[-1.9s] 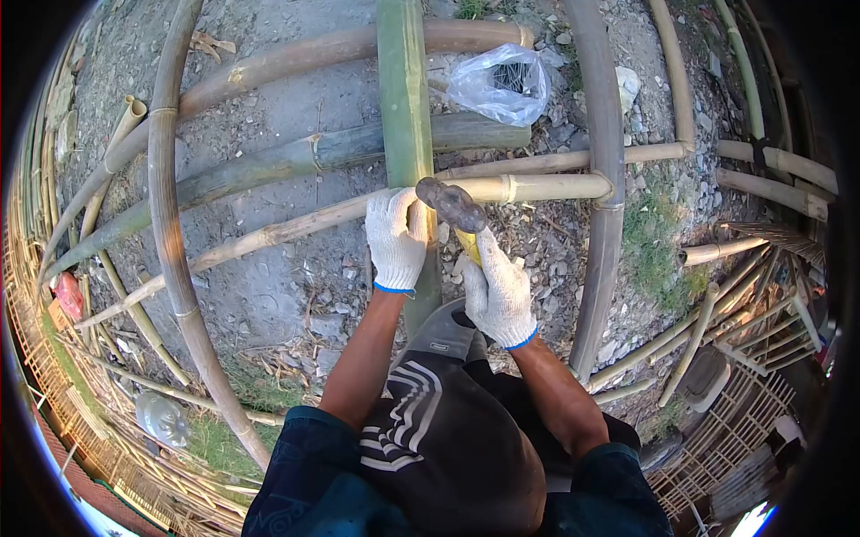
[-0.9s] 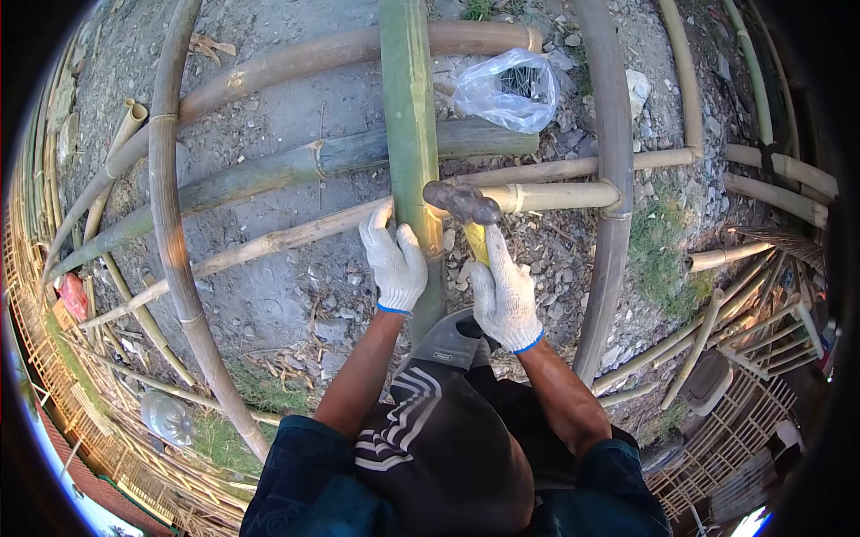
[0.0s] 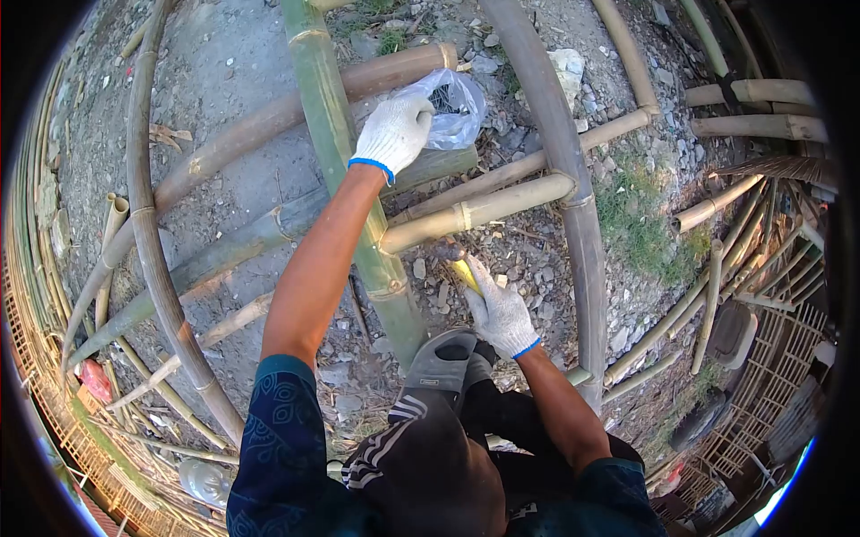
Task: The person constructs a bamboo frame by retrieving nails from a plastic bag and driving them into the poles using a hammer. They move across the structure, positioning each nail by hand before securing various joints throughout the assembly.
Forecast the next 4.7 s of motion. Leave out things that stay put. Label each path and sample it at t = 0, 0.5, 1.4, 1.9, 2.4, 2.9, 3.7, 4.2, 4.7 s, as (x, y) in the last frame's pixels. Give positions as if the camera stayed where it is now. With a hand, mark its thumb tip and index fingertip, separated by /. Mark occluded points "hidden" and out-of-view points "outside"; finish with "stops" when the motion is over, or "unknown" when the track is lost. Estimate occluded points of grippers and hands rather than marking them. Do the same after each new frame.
yellow-handled hammer: (465, 273) (486, 293) (601, 255) (607, 216) (610, 220) (629, 236) (604, 181) (529, 72) (663, 14)
clear plastic bag of nails: (446, 109) (446, 109) (446, 109) (446, 109) (446, 109) (446, 109) (436, 111) (486, 94) (536, 23)
left hand: (426, 111)/(427, 106) (431, 97)/(424, 100) (584, 183)/(586, 178) (585, 182)/(584, 174) (584, 182)/(584, 175) (484, 132)/(473, 113) (413, 114)/(380, 89) (496, 39)/(483, 54) outside
right hand: (468, 295)/(473, 255) (486, 315)/(495, 277) (588, 264)/(612, 246) (596, 234)/(625, 216) (597, 237)/(627, 219) (606, 237)/(636, 224) (588, 189)/(603, 198) (512, 88)/(524, 88) (647, 27)/(650, 22)

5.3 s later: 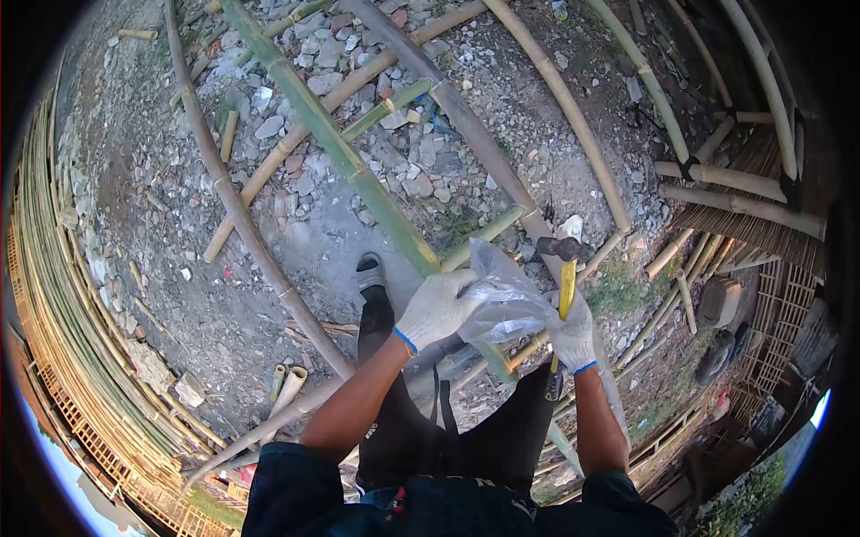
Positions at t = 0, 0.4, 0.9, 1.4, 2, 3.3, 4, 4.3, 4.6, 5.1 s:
yellow-handled hammer: (566, 293) (573, 222) (569, 256) (489, 311) (448, 371) (472, 230) (455, 211) (455, 206) (455, 213) (429, 232)
clear plastic bag of nails: (503, 295) (502, 215) (513, 227) (450, 261) (432, 320) (464, 190) (462, 191) (464, 191) (463, 195) (470, 193)
left hand: (484, 294)/(473, 289) (486, 208)/(475, 205) (507, 204)/(495, 201) (451, 238)/(442, 233) (452, 308)/(440, 298) (477, 178)/(478, 171) (458, 183)/(460, 178) (466, 182)/(467, 179) (463, 186)/(466, 184) (474, 183)/(479, 187)
right hand: (548, 306)/(554, 298) (552, 231)/(552, 225) (551, 257)/(548, 257) (473, 299)/(474, 296) (434, 358)/(436, 359) (464, 221)/(461, 228) (450, 203)/(451, 208) (448, 199)/(452, 204) (449, 202)/(450, 209) (426, 220)/(427, 222)

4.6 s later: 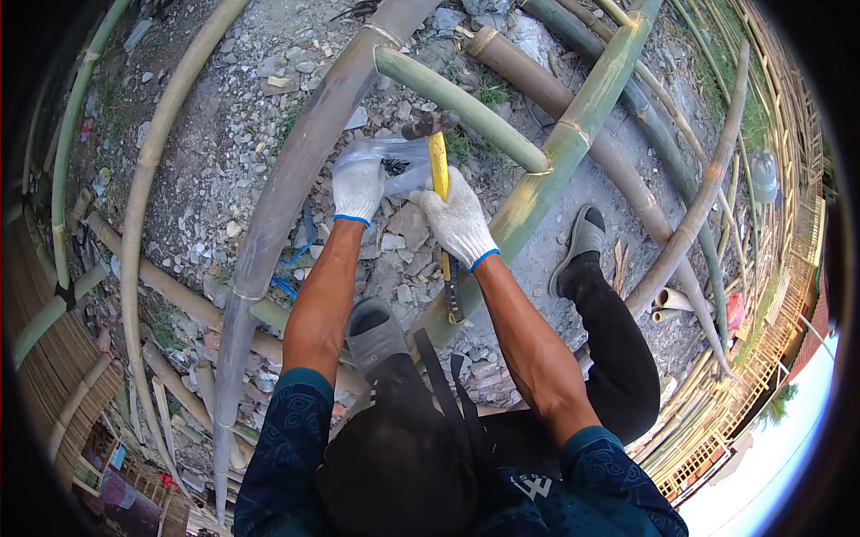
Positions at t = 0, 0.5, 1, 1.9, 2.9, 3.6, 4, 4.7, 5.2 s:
yellow-handled hammer: (439, 175) (497, 224) (582, 242) (409, 47) (396, 29) (386, 28) outside outside outside
left hand: (382, 164)/(375, 158) (370, 164)/(372, 149) (506, 147)/(505, 133) (371, 46)/(364, 41) (348, 51)/(339, 35) (334, 48)/(333, 36) (347, 49)/(353, 40) (333, 52)/(323, 44) (322, 50)/(309, 43)
right hand: (423, 195)/(435, 185) (478, 239)/(479, 232) (562, 249)/(563, 242) (415, 79)/(419, 28) (400, 62)/(394, 7) (395, 55)/(395, 2) outside outside outside

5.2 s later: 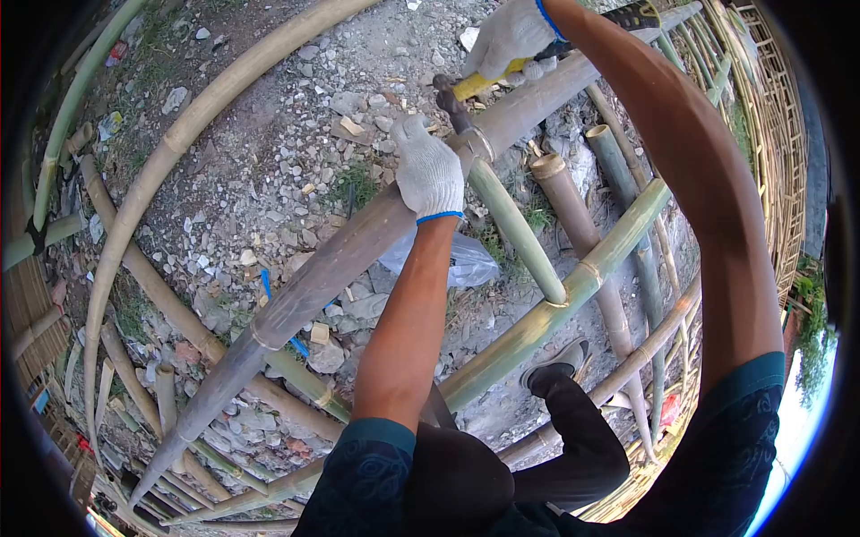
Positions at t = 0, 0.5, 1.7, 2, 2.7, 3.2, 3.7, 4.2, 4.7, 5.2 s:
yellow-handled hammer: (489, 78) (494, 93) (475, 99) (488, 182) (468, 238) (465, 220) (444, 223) stops
left hand: (430, 134)/(420, 119) (432, 133)/(421, 121) (407, 177)/(396, 179) (406, 173)/(395, 177) (385, 152)/(382, 168) (447, 185)/(415, 158) (417, 160)/(382, 158) stops
right hand: (481, 82)/(499, 90) (490, 94)/(480, 86) (472, 93)/(492, 93) (497, 202)/(491, 172) (473, 253)/(473, 225) (460, 238)/(470, 216) (461, 155)/(462, 146) (468, 144)/(469, 136) stops

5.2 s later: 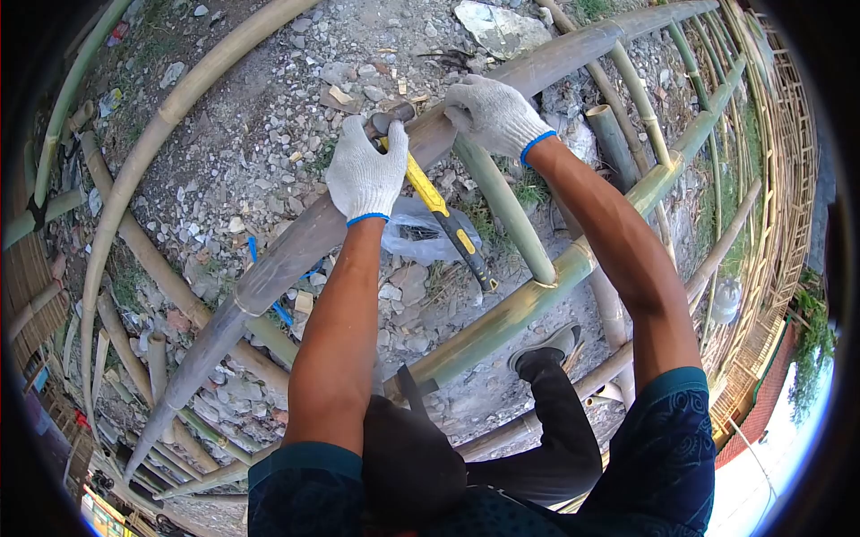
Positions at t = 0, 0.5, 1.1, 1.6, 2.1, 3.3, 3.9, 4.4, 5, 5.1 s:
yellow-handled hammer: (429, 193) (426, 192) (428, 194) (423, 187) (495, 184) (504, 196) (579, 367) (568, 364) (577, 369) (576, 368)
left hand: (398, 125)/(361, 123) (397, 127)/(362, 124) (398, 125)/(364, 124) (387, 123)/(370, 118) (395, 120)/(378, 132) (393, 118)/(380, 124) (410, 216)/(415, 205) (404, 211)/(400, 205) (506, 298)/(512, 291) (539, 295)/(544, 290)
right hand: (449, 113)/(456, 104) (451, 111)/(457, 109) (454, 121)/(462, 112) (429, 226)/(445, 203) (490, 222)/(495, 223) (504, 236)/(511, 238) (559, 395)/(553, 402) (550, 395)/(542, 403) stops

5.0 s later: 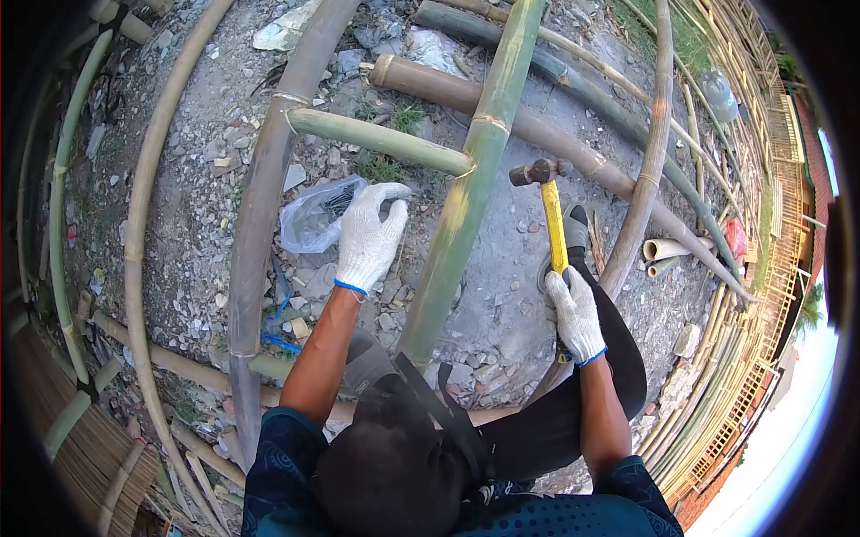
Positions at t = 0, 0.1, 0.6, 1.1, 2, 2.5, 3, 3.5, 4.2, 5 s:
yellow-handled hammer: (555, 231) (554, 231) (537, 224) (530, 222) (519, 218) (528, 215) (524, 200) (512, 209) (525, 205) (509, 210)
left hand: (399, 206)/(401, 196) (434, 183)/(437, 175) (475, 164)/(475, 152) (472, 166)/(470, 157) (480, 171)/(478, 162) (480, 171)/(477, 162) (445, 193)/(443, 175) (320, 212)/(312, 201) (374, 247)/(366, 235) (331, 210)/(325, 206)
right hand: (549, 273)/(551, 287) (547, 275)/(549, 288) (526, 265)/(534, 279) (519, 264)/(526, 277) (521, 258)/(530, 260) (524, 255)/(535, 260) (527, 244)/(540, 250) (519, 250)/(531, 250) (522, 244)/(539, 247) (508, 249)/(523, 254)

